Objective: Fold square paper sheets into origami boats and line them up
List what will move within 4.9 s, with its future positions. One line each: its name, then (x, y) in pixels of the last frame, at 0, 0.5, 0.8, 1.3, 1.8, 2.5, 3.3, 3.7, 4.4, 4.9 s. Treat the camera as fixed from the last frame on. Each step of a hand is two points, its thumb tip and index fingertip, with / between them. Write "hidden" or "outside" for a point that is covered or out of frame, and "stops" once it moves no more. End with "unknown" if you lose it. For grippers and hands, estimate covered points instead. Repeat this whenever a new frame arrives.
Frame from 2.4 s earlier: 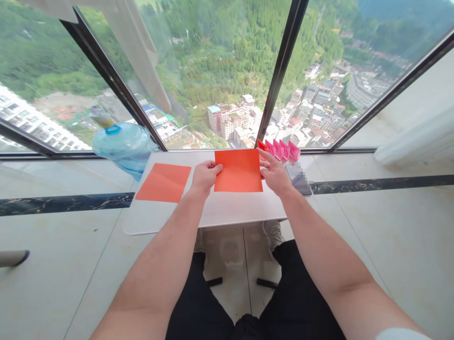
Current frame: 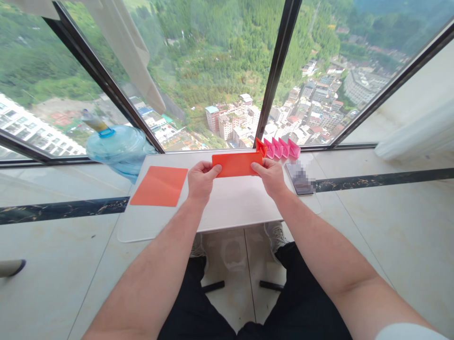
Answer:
orange paper sheet: (237, 164) (236, 165) (236, 166) (236, 165) (236, 166) (241, 179) (247, 193) (241, 190) (235, 190) (230, 184)
left hand: (221, 166)/(215, 169) (222, 166)/(215, 165) (221, 166)/(216, 165) (221, 166)/(216, 165) (221, 166)/(216, 165) (227, 173)/(225, 171) (241, 173)/(236, 177) (233, 167)/(231, 173) (225, 164)/(225, 172) (230, 168)/(229, 174)
right hand: (252, 164)/(259, 171) (251, 165)/(257, 172) (251, 165)/(256, 171) (251, 165)/(256, 171) (250, 165)/(259, 173) (251, 162)/(250, 159) (242, 170)/(246, 173) (243, 166)/(247, 173) (241, 168)/(244, 174) (241, 171)/(243, 175)

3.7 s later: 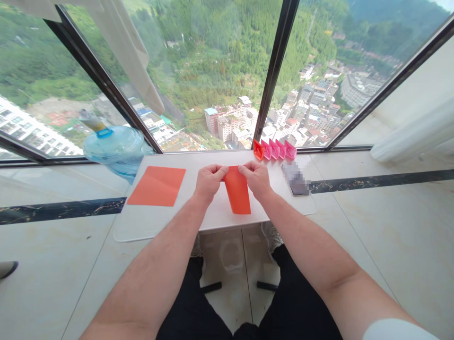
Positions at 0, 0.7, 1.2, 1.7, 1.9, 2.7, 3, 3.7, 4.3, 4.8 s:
orange paper sheet: (238, 190) (232, 190) (227, 184) (228, 194) (228, 190) (228, 197) (236, 184) (232, 192) stops
left hand: (230, 167)/(228, 173) (222, 165)/(222, 173) (227, 168)/(226, 174) (233, 176)/(229, 181) (232, 175)/(228, 179) (234, 179)/(230, 185) (225, 180)/(221, 184) (221, 187)/(224, 182) (227, 192)/(233, 189) (228, 193)/(232, 190)
right hand: (239, 167)/(244, 173) (238, 168)/(240, 174) (238, 172)/(240, 175) (235, 171)/(237, 176) (237, 168)/(239, 174) (236, 174)/(237, 178) (245, 167)/(247, 171) (244, 178)/(243, 180) (241, 185)/(237, 187) (241, 190)/(237, 193)

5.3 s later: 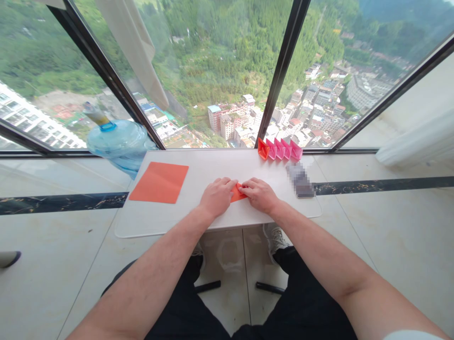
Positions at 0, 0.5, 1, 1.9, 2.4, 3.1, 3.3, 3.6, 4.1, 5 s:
orange paper sheet: (238, 193) (238, 193) (239, 192) (240, 193) (240, 192) (241, 192) (241, 192) (242, 191) (243, 191) (239, 181)
left hand: (231, 192)/(238, 185) (232, 191)/(237, 189) (232, 191)/(235, 188) (236, 193)/(242, 192) (240, 193)/(242, 194) (239, 193)/(242, 193) (239, 193)/(241, 194) (238, 194)/(241, 195) (239, 191)/(237, 197) (233, 186)/(238, 181)
right hand: (245, 192)/(239, 192) (245, 192)/(240, 192) (246, 185)/(242, 187) (246, 191)/(243, 193) (248, 192)/(242, 192) (247, 193)/(241, 192) (248, 194)/(241, 192) (253, 194)/(245, 195) (254, 193)/(255, 198) (257, 184)/(250, 178)

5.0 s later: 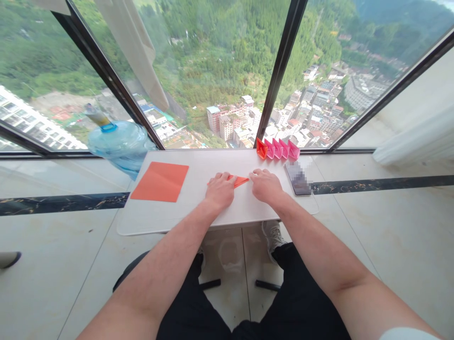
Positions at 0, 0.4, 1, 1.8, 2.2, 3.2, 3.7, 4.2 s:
right hand: (255, 183)/(248, 178) (249, 186)/(242, 182) (242, 184)/(238, 186) (243, 182)/(241, 185) (244, 182)/(241, 185) (248, 185)/(242, 184) (236, 182)/(230, 179) (255, 183)/(249, 181)

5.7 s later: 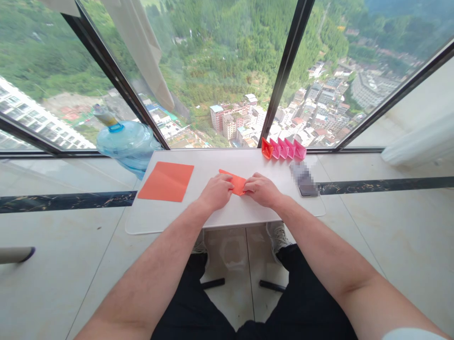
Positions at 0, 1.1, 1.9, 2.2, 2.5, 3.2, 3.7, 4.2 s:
left hand: (231, 189)/(234, 193) (240, 194)/(245, 192) (241, 194)/(244, 192) (242, 194)/(243, 194) (241, 194)/(244, 193) (236, 195)/(245, 189) (237, 195)/(244, 191) (237, 195)/(243, 194)
right hand: (245, 191)/(243, 195) (248, 185)/(249, 186) (248, 185)/(248, 185) (247, 185)/(248, 185) (247, 185)/(248, 184) (259, 182)/(262, 182) (253, 182)/(252, 183) (252, 181)/(252, 183)

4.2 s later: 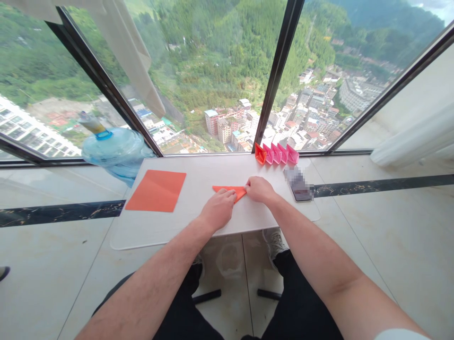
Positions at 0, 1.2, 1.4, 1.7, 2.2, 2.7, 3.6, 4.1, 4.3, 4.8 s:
left hand: (231, 202)/(237, 201) (230, 202)/(239, 196) (230, 202)/(238, 197) (231, 202)/(237, 198) (230, 202)/(238, 196) (231, 202)/(238, 196) (229, 202)/(239, 197) (231, 200)/(239, 198) (230, 198)/(233, 188) (224, 197)/(224, 194)
right hand: (246, 187)/(247, 189) (241, 188)/(242, 188) (240, 187)/(242, 189) (240, 186)/(242, 188) (240, 186)/(242, 189) (241, 190)/(244, 184) (245, 189)/(248, 187) (235, 200)/(241, 192) (242, 191)/(241, 184) (240, 196)/(238, 190)

